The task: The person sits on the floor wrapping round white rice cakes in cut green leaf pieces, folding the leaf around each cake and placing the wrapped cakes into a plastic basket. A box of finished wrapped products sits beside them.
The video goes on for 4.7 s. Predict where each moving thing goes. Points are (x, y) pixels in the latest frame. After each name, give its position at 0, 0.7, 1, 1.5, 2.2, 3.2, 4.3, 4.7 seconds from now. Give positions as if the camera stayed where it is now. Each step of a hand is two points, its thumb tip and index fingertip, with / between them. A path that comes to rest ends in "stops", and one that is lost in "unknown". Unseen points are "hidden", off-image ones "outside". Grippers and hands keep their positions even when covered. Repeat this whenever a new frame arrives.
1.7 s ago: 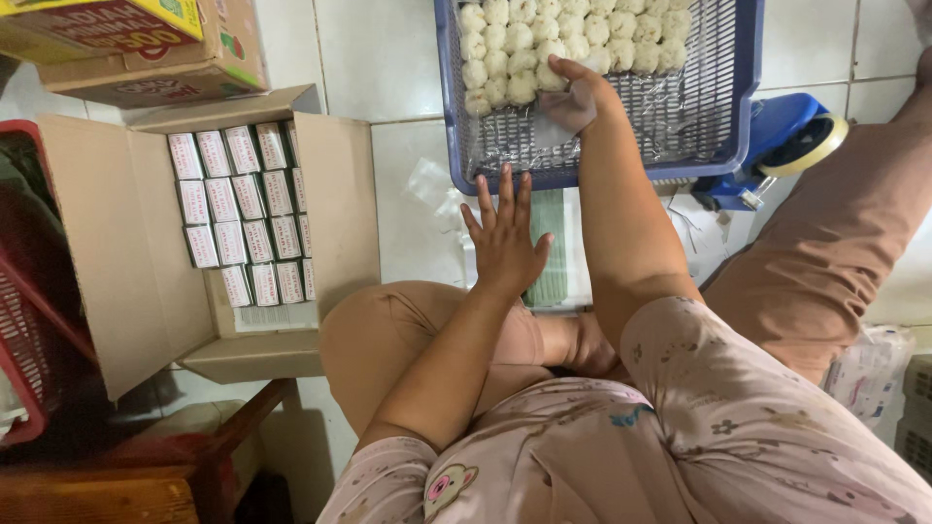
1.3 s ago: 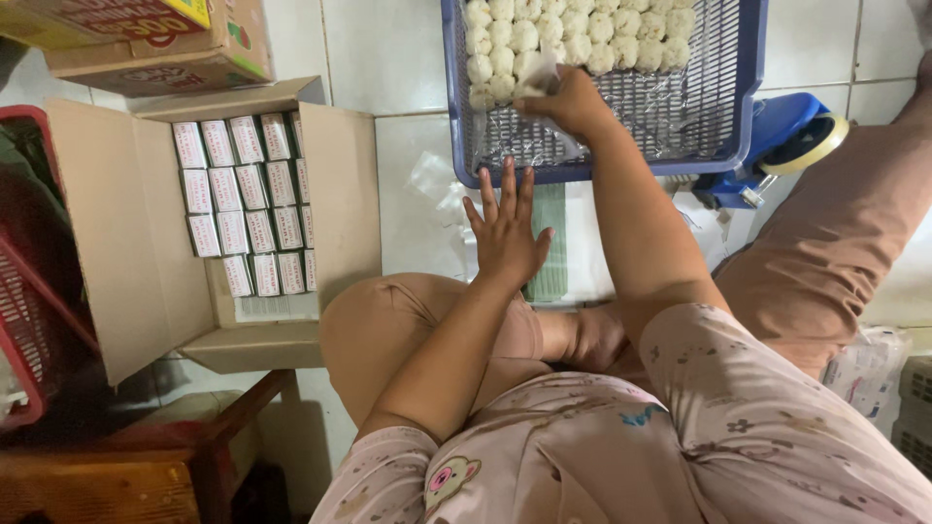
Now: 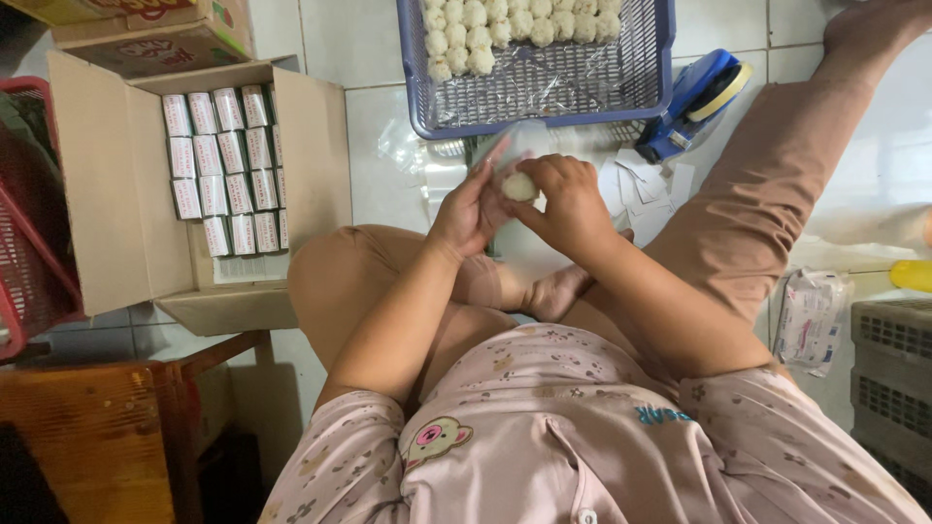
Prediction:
round white rice cake: (518, 186) (518, 185) (530, 202) (533, 212) (525, 197) (527, 219) (526, 229) (534, 235)
thin translucent plastic sheet: (517, 156) (526, 196) (536, 190) (538, 205) (529, 194) (527, 216) (525, 226) (532, 235)
left hand: (484, 163)/(509, 141) (509, 183)/(509, 136) (513, 211)/(528, 148) (524, 229)/(541, 185) (529, 205)/(533, 166) (535, 231)/(541, 222) (522, 213)/(528, 201) (517, 213)/(523, 215)
right hand: (508, 206)/(520, 167) (554, 243)/(553, 238) (561, 238)/(561, 225) (550, 185)/(561, 184) (549, 227)/(566, 204) (554, 215)/(555, 207) (560, 239)/(546, 219) (545, 251)/(546, 226)

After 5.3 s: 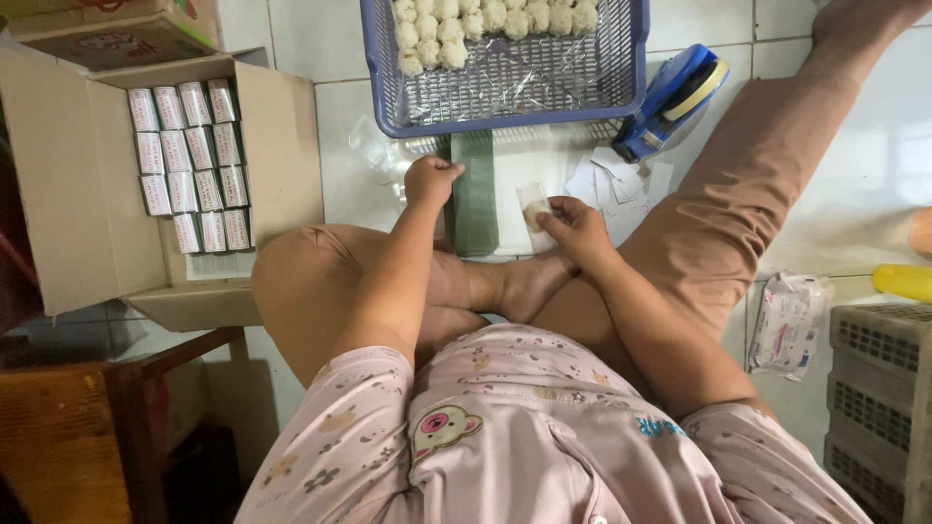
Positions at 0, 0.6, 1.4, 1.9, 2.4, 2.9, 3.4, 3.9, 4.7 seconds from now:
round white rice cake: (536, 214) (507, 193) (492, 196) (491, 214) (501, 211) hidden hidden hidden hidden
thin translucent plastic sheet: (534, 208) (507, 193) (490, 184) (491, 193) (502, 199) hidden hidden hidden hidden
green leaf piece: (473, 192) (468, 187) (479, 201) (474, 222) (488, 208) (500, 211) (504, 216) (486, 225) (496, 212)
left hand: (467, 160)/(451, 168) (467, 163)/(467, 156) (492, 195)/(495, 176) (489, 197)/(500, 187) (503, 211)/(508, 198) (506, 213)/(513, 204) (513, 217)/(515, 209) (504, 207)/(509, 197) (504, 216)/(504, 189)
right hand: (541, 217)/(545, 206) (520, 196)/(514, 181) (514, 186)/(522, 162) (519, 224)/(473, 226) (505, 237)/(513, 223) (523, 212)/(544, 185) (524, 209)/(531, 209) (511, 213)/(504, 198) (520, 213)/(523, 187)

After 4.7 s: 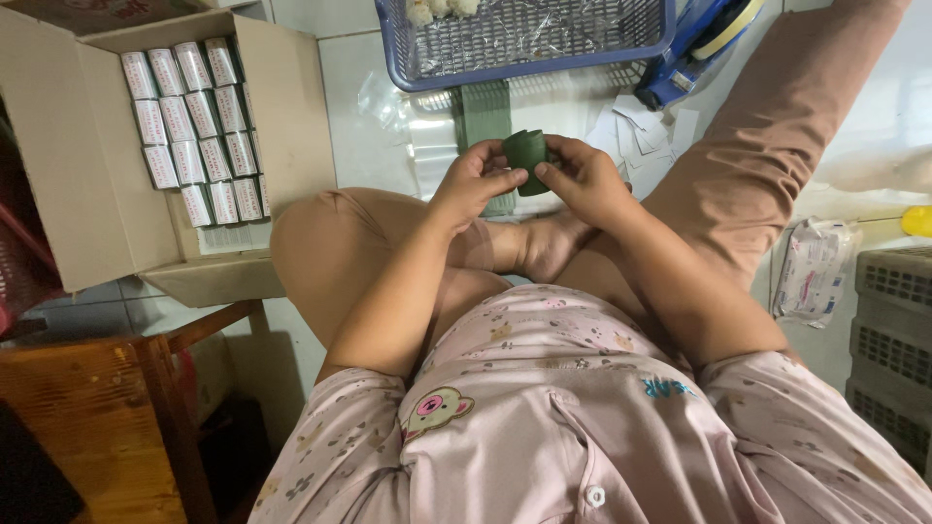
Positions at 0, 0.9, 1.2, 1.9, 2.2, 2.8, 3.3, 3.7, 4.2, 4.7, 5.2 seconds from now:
green leaf piece: (526, 162) (574, 130) (578, 143) (599, 118) (620, 115) (573, 143) (554, 156) (538, 159) (517, 177) (484, 155) (490, 157)
clear glossy plastic wrapper: (433, 157) (433, 157) (433, 157) (433, 157) (440, 151) (498, 165) (573, 163) (551, 159) (523, 175) (511, 144) (516, 145)
left hand: (521, 175)/(519, 147) (429, 120)/(378, 91) (471, 104)/(438, 110) (497, 180)/(492, 179) (435, 159)/(417, 134) (502, 136)/(494, 125) (551, 162)/(534, 149) (530, 159)/(518, 144) (518, 183)/(515, 156) (490, 161)/(468, 130) (491, 161)/(472, 130)
right hand: (538, 171)/(540, 143) (590, 136)/(580, 124) (595, 145)/(586, 136) (619, 124)/(611, 122) (634, 120)/(636, 121) (585, 149)/(582, 141) (560, 159)/(557, 144) (564, 155)/(542, 152) (534, 179)/(520, 165) (601, 154)/(609, 144) (622, 142)/(627, 129)

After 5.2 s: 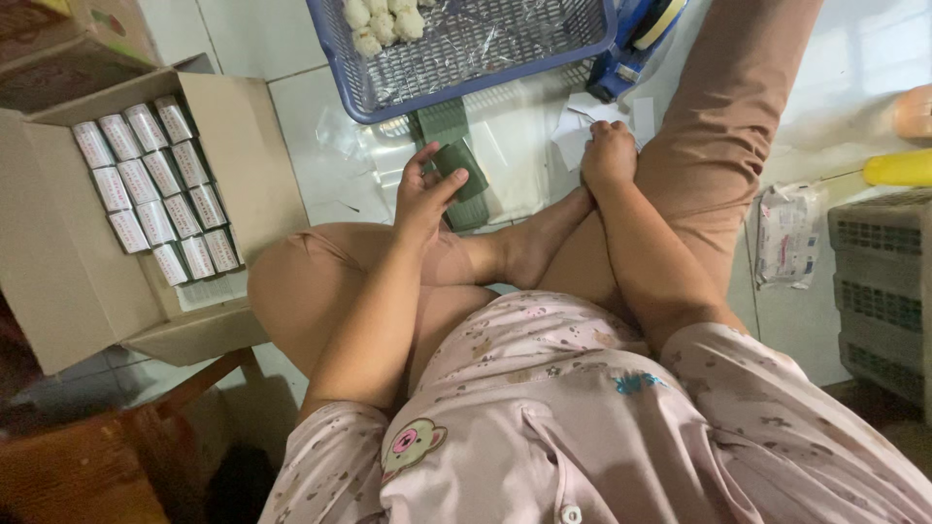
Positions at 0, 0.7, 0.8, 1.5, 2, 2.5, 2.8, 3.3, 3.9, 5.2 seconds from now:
green leaf piece: (459, 170) (466, 176) (466, 177) (477, 171) (478, 164) (482, 163) (481, 165) (483, 163) (478, 172) (485, 188)
clear glossy plastic wrapper: (479, 157) (486, 163) (486, 164) (487, 164) (494, 151) (497, 147) (497, 146) (488, 160) (476, 174) (484, 189)
white paper label with red print: hidden hidden hidden (496, 153) (501, 144) (507, 144) (501, 154) (489, 164) (478, 179) (492, 196)
left hand: (460, 174)/(437, 146) (466, 180)/(443, 151) (467, 181)/(443, 150) (477, 178)/(454, 144) (478, 171)/(452, 137) (481, 170)/(457, 133) (484, 172)/(458, 131) (488, 173)/(460, 129) (488, 177)/(477, 148) (486, 183)/(485, 174)
right hand: (586, 135)/(588, 122) (590, 109)/(597, 97) (601, 95)/(603, 100) (513, 163)/(514, 155) (518, 148)/(520, 146) (519, 150)/(523, 147) (516, 156)/(523, 152) (504, 163)/(509, 155) (498, 166)/(486, 157) (499, 174)/(494, 171)

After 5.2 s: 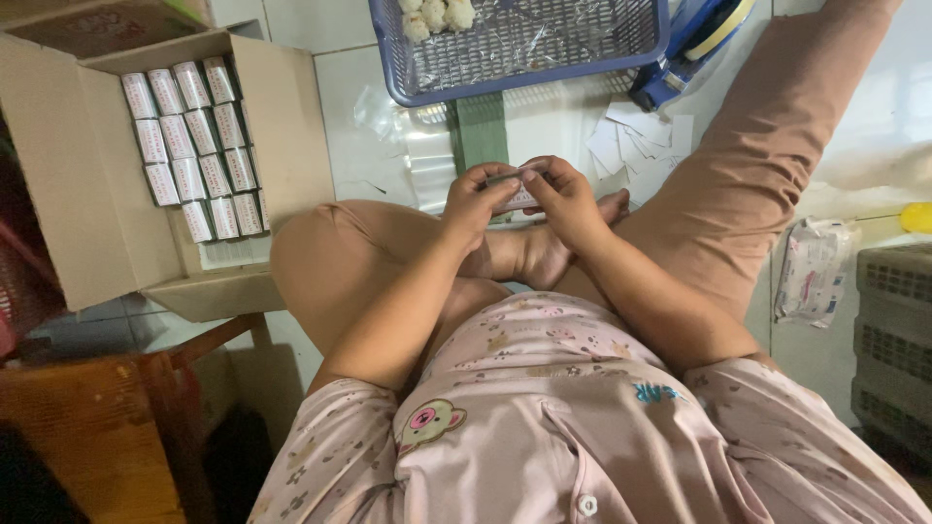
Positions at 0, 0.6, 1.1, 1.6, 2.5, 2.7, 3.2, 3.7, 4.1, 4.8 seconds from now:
green leaf piece: (511, 186) (503, 191) (504, 178) (500, 180) (512, 179) (511, 180) (519, 186) (512, 176) (508, 170) (511, 167)
clear glossy plastic wrapper: (511, 186) (505, 187) (504, 177) (500, 180) (512, 179) (511, 180) (519, 186) (512, 176) (508, 170) (511, 167)
white paper label with red print: (517, 195) (499, 200) hidden hidden hidden hidden hidden hidden hidden hidden
piece of clear tape: hidden hidden hidden hidden hidden hidden (674, 85) (661, 89) (640, 115) (553, 140)
left hand: (513, 181)/(513, 172) (504, 175)/(507, 169) (509, 184)/(515, 174) (517, 188)/(508, 172) (519, 181)/(509, 164) (514, 179)/(508, 166) (512, 180)/(511, 166) (505, 172)/(504, 160) (502, 165)/(499, 150) (510, 171)/(501, 155)
right hand: (528, 174)/(523, 171) (524, 221)/(506, 195) (524, 188)/(517, 157) (518, 205)/(517, 158) (528, 167)/(525, 159) (526, 168)/(526, 160) (687, 55)/(680, 62) (681, 70)/(681, 72) (639, 97)/(638, 103) (552, 151)/(556, 135)

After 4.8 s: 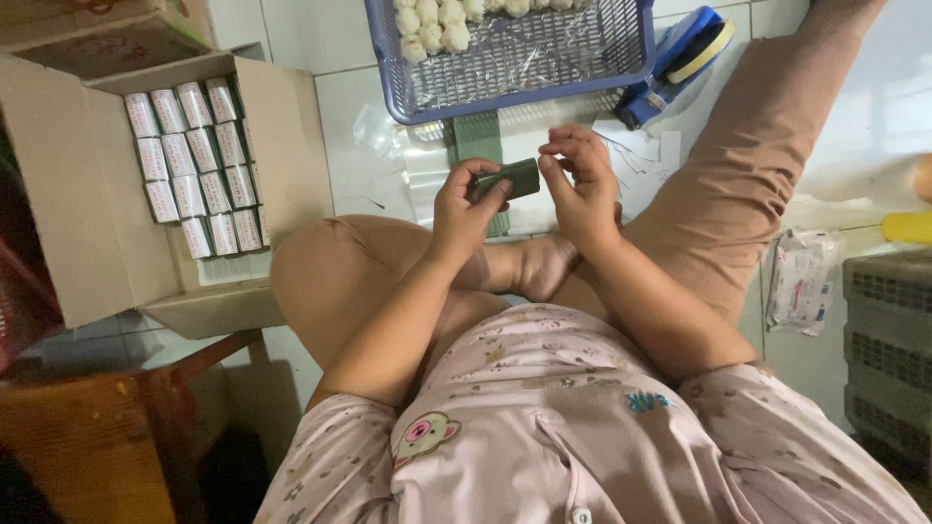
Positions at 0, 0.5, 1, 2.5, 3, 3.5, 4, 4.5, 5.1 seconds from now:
green leaf piece: (507, 182) (509, 171) (514, 190) (374, 154) (171, 238) stops
clear glossy plastic wrapper: (507, 182) (509, 171) (514, 190) (374, 154) (171, 238) stops
piece of clear tape: (548, 156) (516, 174) hidden hidden hidden hidden hidden hidden hidden
thin translucent plastic sheet: hidden hidden hidden hidden (537, 169) (537, 169) (538, 175) (512, 173) (607, 14)
left hand: (506, 186)/(496, 170) (506, 190)/(501, 172) (512, 199)/(507, 177) (384, 188)/(366, 135) (185, 247)/(146, 236) (173, 251)/(162, 248) (339, 163)/(323, 143) (506, 157)/(520, 158) (495, 148)/(468, 108)
right hand: (547, 166)/(550, 151) (522, 177)/(539, 144) (527, 215)/(525, 163) (540, 203)/(538, 142) (555, 209)/(552, 172) (562, 201)/(569, 170) (540, 164)/(560, 163) (529, 190)/(535, 170) outside

